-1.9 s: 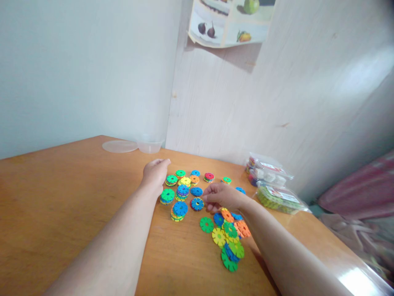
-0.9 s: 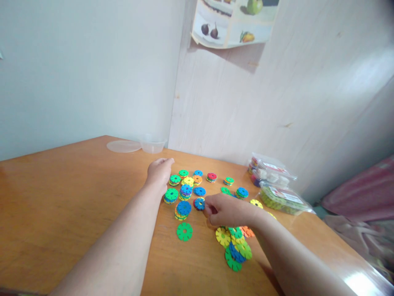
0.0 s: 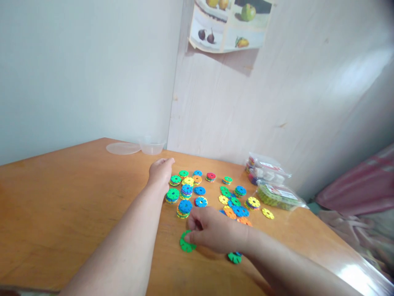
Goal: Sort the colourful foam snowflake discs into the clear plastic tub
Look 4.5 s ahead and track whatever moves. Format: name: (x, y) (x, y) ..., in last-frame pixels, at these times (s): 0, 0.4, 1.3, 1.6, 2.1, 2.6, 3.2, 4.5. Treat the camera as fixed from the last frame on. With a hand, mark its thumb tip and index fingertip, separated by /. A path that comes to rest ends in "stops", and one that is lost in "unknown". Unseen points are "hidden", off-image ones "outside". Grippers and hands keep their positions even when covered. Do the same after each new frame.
green snowflake disc: (187, 241) (206, 199) (200, 200) stops
green snowflake disc: (224, 190) (224, 190) (224, 190) (224, 190) (224, 190) (216, 190) (200, 189) hidden
green snowflake disc: (227, 194) (227, 194) (227, 194) (227, 194) (227, 194) (221, 192) (218, 191) (200, 189)
right hand: (189, 242)/(195, 234) (209, 196)/(213, 199) (217, 195)/(217, 190) (228, 189)/(224, 184) (223, 189)/(220, 188) (214, 194)/(219, 193) (214, 191)/(214, 188) (214, 184)/(213, 184)

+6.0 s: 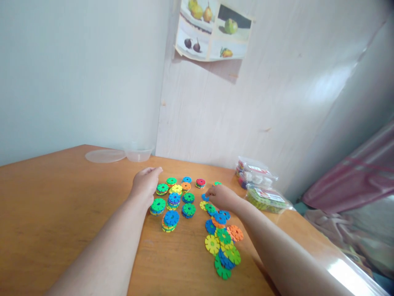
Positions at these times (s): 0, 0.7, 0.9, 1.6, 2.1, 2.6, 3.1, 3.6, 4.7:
yellow snowflake disc: (204, 206) (204, 206) (204, 206) (200, 204) (205, 193) (206, 196) (207, 196) (207, 196) hidden
blue snowflake disc: (212, 210) (212, 210) (212, 210) (212, 210) (212, 210) (212, 210) (212, 210) (213, 211) (206, 195)
right hand: (212, 199)/(209, 201) (207, 198)/(211, 198) (206, 197)/(210, 196) (206, 212)/(209, 205) (210, 191)/(210, 193) (212, 194)/(207, 192) (210, 191)/(208, 191) (212, 217)/(219, 211) (227, 223)/(218, 210)

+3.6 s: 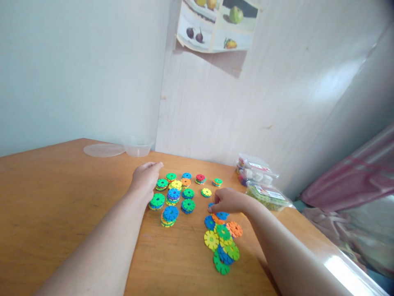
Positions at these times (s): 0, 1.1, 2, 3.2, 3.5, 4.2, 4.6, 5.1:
blue snowflake disc: (212, 207) (206, 191) hidden hidden hidden hidden hidden hidden
blue snowflake disc: (222, 215) (221, 209) (206, 192) (206, 192) hidden hidden hidden hidden
blue snowflake disc: (225, 211) (225, 211) (225, 211) (215, 196) (207, 192) stops
orange snowflake disc: (219, 220) (219, 220) (219, 220) (219, 220) (219, 220) (215, 216) (216, 212) (210, 192)
right hand: (211, 213)/(218, 207) (226, 219)/(218, 206) (213, 191)/(213, 190) (216, 196)/(217, 195) (213, 191)/(213, 191) (216, 220)/(220, 213) (217, 216)/(220, 211) (214, 193)/(215, 194)

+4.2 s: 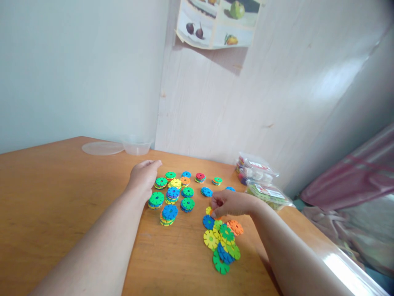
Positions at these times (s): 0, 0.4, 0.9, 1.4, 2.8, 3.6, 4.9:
orange snowflake disc: (215, 215) (216, 211) (209, 191) (207, 190) (205, 188) hidden hidden
yellow snowflake disc: (209, 210) (209, 210) (209, 210) (209, 210) (207, 195) (206, 188) hidden
blue snowflake disc: (209, 222) (209, 222) (209, 222) (209, 222) (209, 222) (207, 222) (206, 189)
right hand: (216, 219)/(220, 212) (216, 215)/(220, 210) (213, 192)/(214, 193) (214, 195)/(214, 192) (210, 195)/(213, 192) (208, 229)/(215, 217) (213, 225)/(215, 216)

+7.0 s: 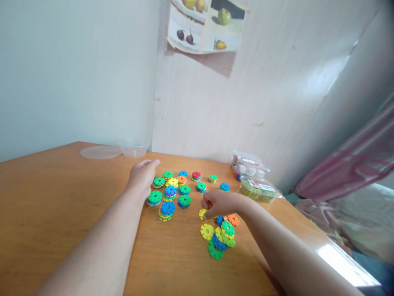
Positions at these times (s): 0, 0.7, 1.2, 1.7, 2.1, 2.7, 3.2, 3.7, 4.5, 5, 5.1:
yellow snowflake disc: (204, 214) (204, 182) (201, 186) (201, 186) hidden hidden hidden hidden hidden hidden hidden
lime green snowflake disc: (215, 214) (215, 214) (215, 213) (209, 209) (202, 185) (201, 184) (201, 184) (201, 184) hidden hidden hidden
orange snowflake disc: (233, 220) (233, 220) (233, 220) (233, 220) (233, 220) (233, 220) (233, 220) (238, 215) (203, 182) stops
orange snowflake disc: (227, 219) (227, 219) (227, 219) (227, 219) (227, 219) (227, 219) (227, 219) (227, 219) (227, 219) (213, 212) (213, 212)
right hand: (206, 221)/(210, 212) (208, 183)/(211, 184) (213, 211)/(217, 203) (211, 210)/(212, 204) (205, 184)/(209, 184) (204, 197)/(203, 199) (216, 199)/(213, 198) (238, 228)/(233, 216) (203, 188)/(206, 182) (219, 217)/(212, 203) (219, 221)/(213, 208)

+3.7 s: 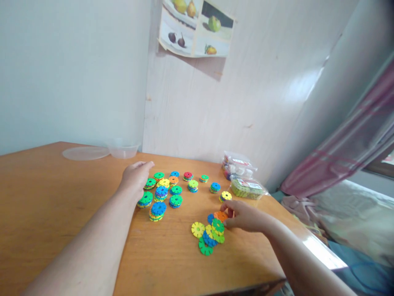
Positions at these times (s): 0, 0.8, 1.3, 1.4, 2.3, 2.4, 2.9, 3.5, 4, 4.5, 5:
orange snowflake disc: (228, 213) (195, 182) stops
orange snowflake disc: (220, 216) (220, 216) (204, 211) (204, 211) (175, 188) stops
blue snowflake disc: (211, 219) (211, 219) (211, 219) (211, 219) (211, 219) (211, 219) (199, 214) (203, 215) (200, 212) (180, 186) (180, 188)
right hand: (229, 225)/(223, 214) (195, 188)/(198, 182) (210, 215)/(203, 203) (210, 220)/(205, 208) (176, 192)/(181, 186) (180, 191)/(183, 185) (199, 220)/(205, 212) (199, 216)/(203, 210) (202, 217)/(204, 208) (186, 186)/(186, 185) (201, 195)/(202, 195)

